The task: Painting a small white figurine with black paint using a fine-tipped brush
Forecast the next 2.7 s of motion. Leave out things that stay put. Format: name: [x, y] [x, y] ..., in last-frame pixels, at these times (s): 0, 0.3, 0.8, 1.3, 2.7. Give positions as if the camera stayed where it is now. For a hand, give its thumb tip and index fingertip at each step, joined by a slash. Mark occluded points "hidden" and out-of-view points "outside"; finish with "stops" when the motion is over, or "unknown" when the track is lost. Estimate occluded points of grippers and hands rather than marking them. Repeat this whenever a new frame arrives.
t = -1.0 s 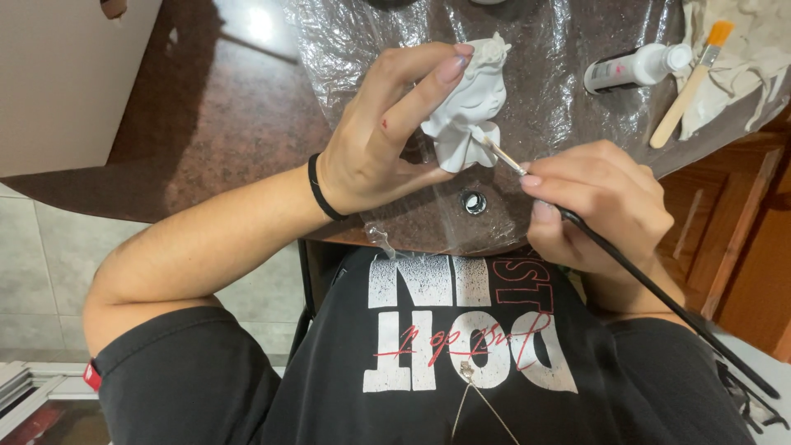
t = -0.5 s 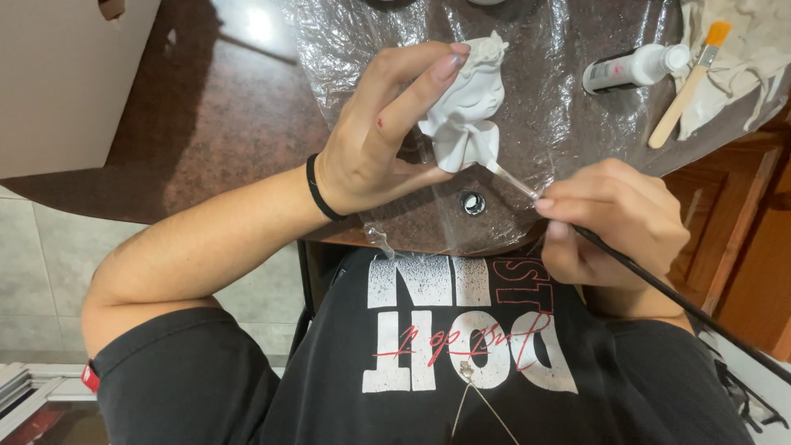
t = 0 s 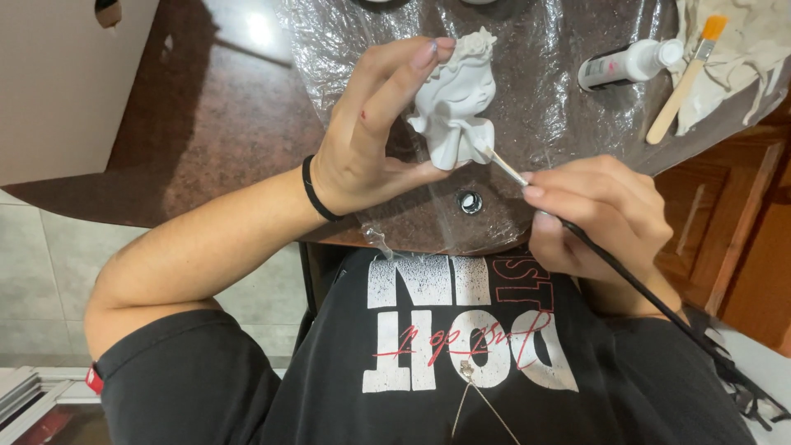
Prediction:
fine-tipped black paintbrush: [627, 274] [627, 285] [652, 210] [641, 220] [639, 239]
left hand: [477, 148]/[422, 60] [478, 147]/[418, 54] [480, 152]/[410, 35] [480, 152]/[409, 41] [476, 146]/[406, 45]
right hand: [544, 195]/[528, 194] [554, 200]/[528, 201] [588, 189]/[577, 177] [573, 183]/[564, 180] [565, 195]/[550, 193]

